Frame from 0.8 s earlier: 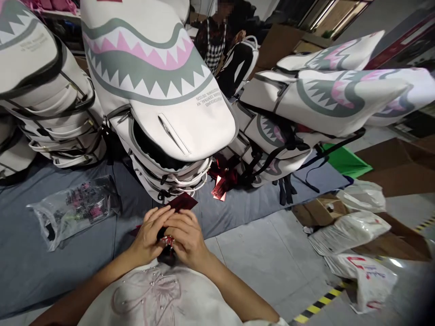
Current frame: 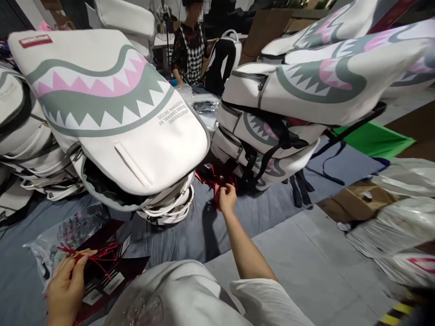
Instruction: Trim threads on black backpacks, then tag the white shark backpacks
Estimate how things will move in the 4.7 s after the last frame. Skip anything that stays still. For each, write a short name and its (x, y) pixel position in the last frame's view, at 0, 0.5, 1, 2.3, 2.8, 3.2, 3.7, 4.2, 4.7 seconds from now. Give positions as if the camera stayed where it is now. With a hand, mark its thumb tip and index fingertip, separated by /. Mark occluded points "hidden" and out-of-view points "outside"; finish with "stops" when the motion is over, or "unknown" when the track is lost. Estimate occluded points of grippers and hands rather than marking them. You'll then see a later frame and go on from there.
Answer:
large bunch of red hang tags: (102, 276) (98, 276) (102, 269) (118, 260) (117, 259) (113, 260) (110, 253) (103, 250) (103, 250)
small bunch of red hang tags: (217, 186) (206, 205) (208, 214) stops
dark red hang tag with white label: hidden hidden hidden hidden hidden hidden (131, 268) (130, 265) (134, 259)
left hand: (87, 256)/(93, 252) (91, 251)/(92, 252) (99, 246)/(103, 250) (123, 233)/(123, 234) (120, 233)/(121, 234) (120, 232)/(121, 232) (106, 226)/(108, 225) (133, 239)/(136, 244) (146, 225)/(146, 226)
right hand: (222, 184)/(222, 180) (207, 190)/(206, 191) (195, 222)/(198, 217) (129, 243)/(127, 240) (126, 242)/(128, 244) (129, 244)/(129, 244) (137, 260)/(134, 265) (132, 248)/(134, 254) (156, 225)/(156, 221)

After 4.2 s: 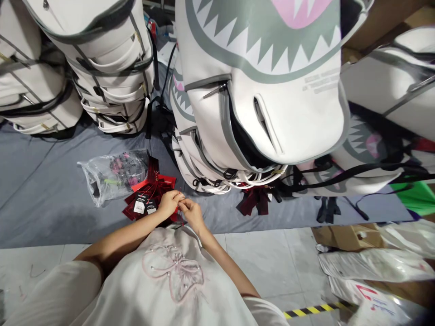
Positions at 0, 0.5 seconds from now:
left hand: (182, 194)/(183, 199) (190, 187)/(188, 187)
right hand: (182, 202)/(180, 206) (198, 189)/(196, 186)

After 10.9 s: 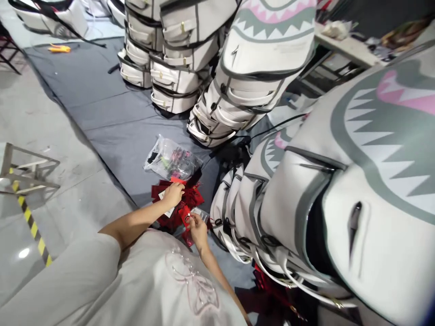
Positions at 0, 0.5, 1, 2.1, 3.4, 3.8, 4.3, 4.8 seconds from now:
large bunch of red hang tags: (177, 201) (176, 197) (179, 196) (181, 202) (194, 202) stops
dark red hang tag with white label: hidden hidden hidden hidden (185, 197) (192, 213) (193, 223) (197, 222)
left hand: (186, 193)/(184, 189) (186, 193)/(183, 192) (188, 196)/(184, 195) (178, 202)/(175, 202) (175, 192)/(174, 195) (207, 202)/(207, 203) (226, 221)/(222, 217) (224, 221)/(219, 217)
right hand: (190, 217)/(189, 215) (189, 208)/(188, 208) (189, 192)/(187, 198) unknown

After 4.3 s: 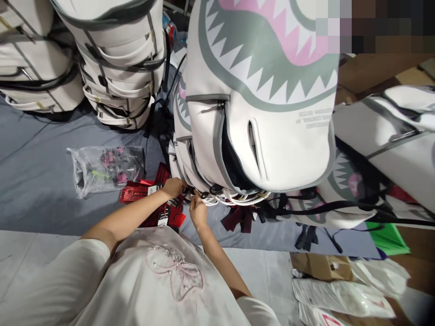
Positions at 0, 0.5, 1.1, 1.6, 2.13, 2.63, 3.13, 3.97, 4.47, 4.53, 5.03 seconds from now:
dark red hang tag with white label: (165, 212) (168, 209) (170, 209) (170, 222) stops
left hand: (188, 190)/(184, 188) (186, 191)/(182, 191) (175, 194)/(179, 194) (182, 200)/(190, 202) (183, 194)/(186, 198) (184, 198)/(187, 200) (186, 198)/(188, 202) (187, 198)/(185, 197) (188, 197)/(184, 199) (186, 197)/(184, 198) (183, 197)/(184, 198)

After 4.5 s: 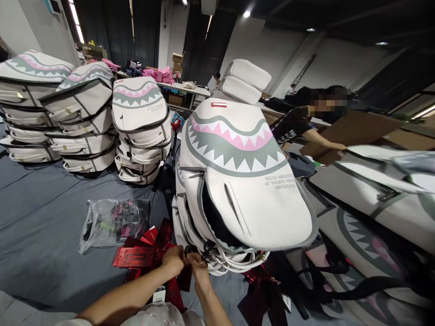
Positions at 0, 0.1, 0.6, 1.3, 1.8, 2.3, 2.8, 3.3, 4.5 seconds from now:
dark red hang tag with white label: (163, 292) (163, 293) (166, 290) (168, 284) (165, 289) (165, 290) (166, 290) (165, 291) (187, 274)
left hand: (188, 259)/(184, 261) (186, 259)/(184, 260) (182, 257)/(184, 259) (182, 255)/(182, 258) (182, 255)/(183, 257) (186, 262)/(183, 258) (187, 263)/(184, 261) (180, 258)/(182, 256) (143, 266)/(145, 267)

